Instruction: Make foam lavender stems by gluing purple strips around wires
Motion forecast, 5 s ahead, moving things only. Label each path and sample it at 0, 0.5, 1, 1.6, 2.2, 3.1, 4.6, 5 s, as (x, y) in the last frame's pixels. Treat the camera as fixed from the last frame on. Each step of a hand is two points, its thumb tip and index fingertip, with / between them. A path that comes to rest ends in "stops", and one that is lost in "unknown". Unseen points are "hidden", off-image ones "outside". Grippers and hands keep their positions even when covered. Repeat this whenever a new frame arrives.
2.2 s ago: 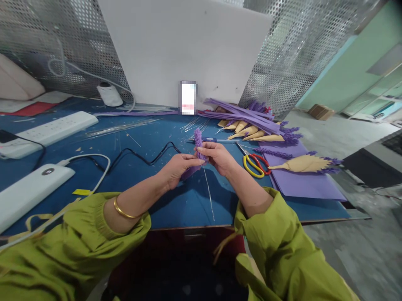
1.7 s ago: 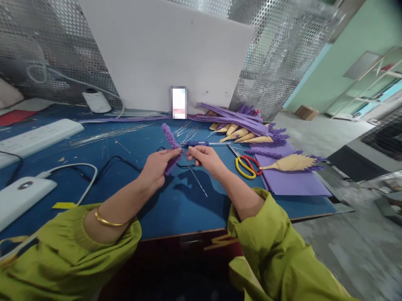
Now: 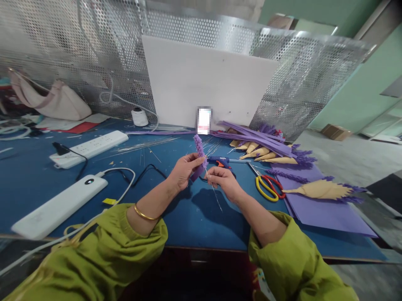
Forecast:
purple foam lavender stem on wire: (202, 156) (201, 156) (203, 154) (202, 156) (199, 157) (193, 152) (187, 148) (187, 147)
blue hot glue gun: (220, 161) (220, 161) (220, 161) (220, 161) (222, 161) (245, 149) (217, 164) (217, 164)
left hand: (208, 158)/(205, 157) (202, 150)/(204, 152) (207, 157)/(211, 159) (208, 159)/(208, 162) (208, 157)/(208, 161) (203, 153)/(202, 157) (198, 148)/(196, 151) (197, 147)/(196, 151)
right hand: (206, 175)/(206, 178) (208, 175)/(207, 178) (213, 172)/(212, 174) (213, 173)/(211, 175) (225, 162)/(232, 172) (234, 152)/(234, 151) (210, 170)/(215, 172) (210, 170)/(214, 171)

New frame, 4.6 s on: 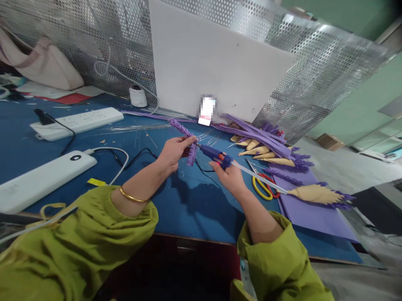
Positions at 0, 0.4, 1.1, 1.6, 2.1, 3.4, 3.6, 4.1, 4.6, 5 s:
purple foam lavender stem on wire: (188, 135) (187, 134) (186, 134) (185, 133) (183, 133) (200, 147) (205, 152) (214, 158) (221, 157) (219, 161)
left hand: (200, 137)/(197, 141) (199, 136)/(196, 140) (197, 135)/(195, 139) (196, 134)/(193, 138) (193, 133)/(192, 137) (210, 149)/(209, 154) (216, 156)/(215, 160) (219, 167)/(218, 171) (221, 170)/(220, 172) (218, 173)/(216, 176)
right hand: (210, 162)/(213, 164) (210, 162)/(213, 164) (207, 164)/(213, 166) (206, 166)/(210, 167) (204, 168)/(207, 166) (222, 157)/(222, 159) (222, 154)/(222, 154) (216, 161)/(213, 161) (221, 159)/(217, 159) (220, 163)/(214, 164)

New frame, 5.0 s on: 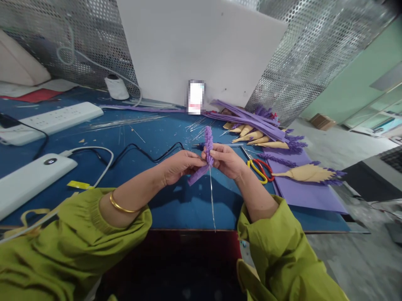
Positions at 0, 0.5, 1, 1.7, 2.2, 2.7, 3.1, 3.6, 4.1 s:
right hand: (209, 152)/(204, 154) (210, 154)/(203, 151) (205, 160)/(209, 159) (197, 156)/(211, 156) (205, 156)/(201, 150) (205, 156)/(205, 152) (208, 154)/(208, 151) (205, 164)/(208, 160) (201, 160)/(207, 156)

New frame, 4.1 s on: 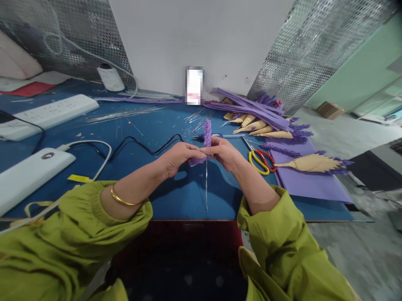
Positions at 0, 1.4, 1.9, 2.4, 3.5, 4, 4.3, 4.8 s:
purple foam lavender stem on wire: (208, 142) (205, 136) stops
right hand: (199, 151)/(206, 147) (205, 148)/(203, 142) (206, 145)/(208, 144) (199, 149)/(207, 148) (197, 143)/(208, 146) (206, 145)/(205, 140) (208, 144)/(207, 140) (201, 148)/(207, 145)

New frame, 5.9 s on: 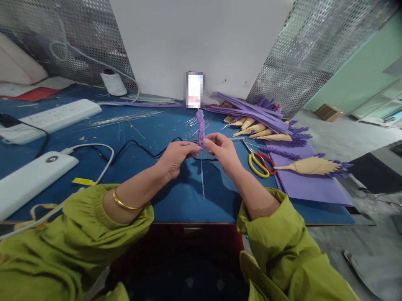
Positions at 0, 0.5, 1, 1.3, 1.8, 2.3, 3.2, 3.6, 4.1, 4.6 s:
purple foam lavender stem on wire: (201, 135) (194, 128) (184, 128) (182, 129) (182, 130) (170, 125) (162, 118) stops
blue hot glue gun: (201, 142) (201, 142) (201, 142) (209, 141) (213, 137) (241, 116) (206, 141) stops
left hand: (202, 148)/(200, 150) (197, 135)/(197, 142) (197, 134)/(199, 135) (195, 133)/(195, 135) (193, 133)/(194, 136) (182, 125)/(181, 128) (177, 119)/(178, 121) stops
right hand: (202, 139)/(207, 143) (197, 148)/(200, 154) (199, 150)/(198, 156) (214, 136)/(216, 145) (218, 137)/(221, 144) (231, 124)/(232, 123) (199, 150)/(202, 148) stops

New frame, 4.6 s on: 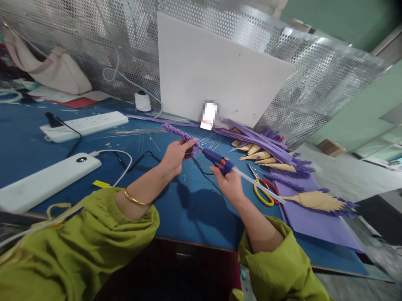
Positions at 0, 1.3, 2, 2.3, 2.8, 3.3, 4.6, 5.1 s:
purple foam lavender stem on wire: (185, 136) (182, 135) (182, 137) (182, 137) (182, 137) (169, 133) (213, 161) (217, 161)
blue hot glue gun: (218, 161) (217, 162) (215, 162) (214, 163) (216, 162) (226, 157) (220, 157) (220, 157)
left hand: (199, 139)/(197, 140) (195, 138)/(196, 139) (193, 138)/(194, 139) (193, 138)/(193, 139) (193, 138)/(193, 139) (179, 132)/(178, 134) (222, 171)/(222, 173) (223, 172)/(221, 174)
right hand: (211, 166)/(213, 167) (209, 167)/(212, 165) (208, 169)/(210, 166) (208, 169)/(211, 167) (209, 168)/(211, 167) (220, 157)/(216, 165) (218, 165)/(210, 163) (219, 166)/(215, 163)

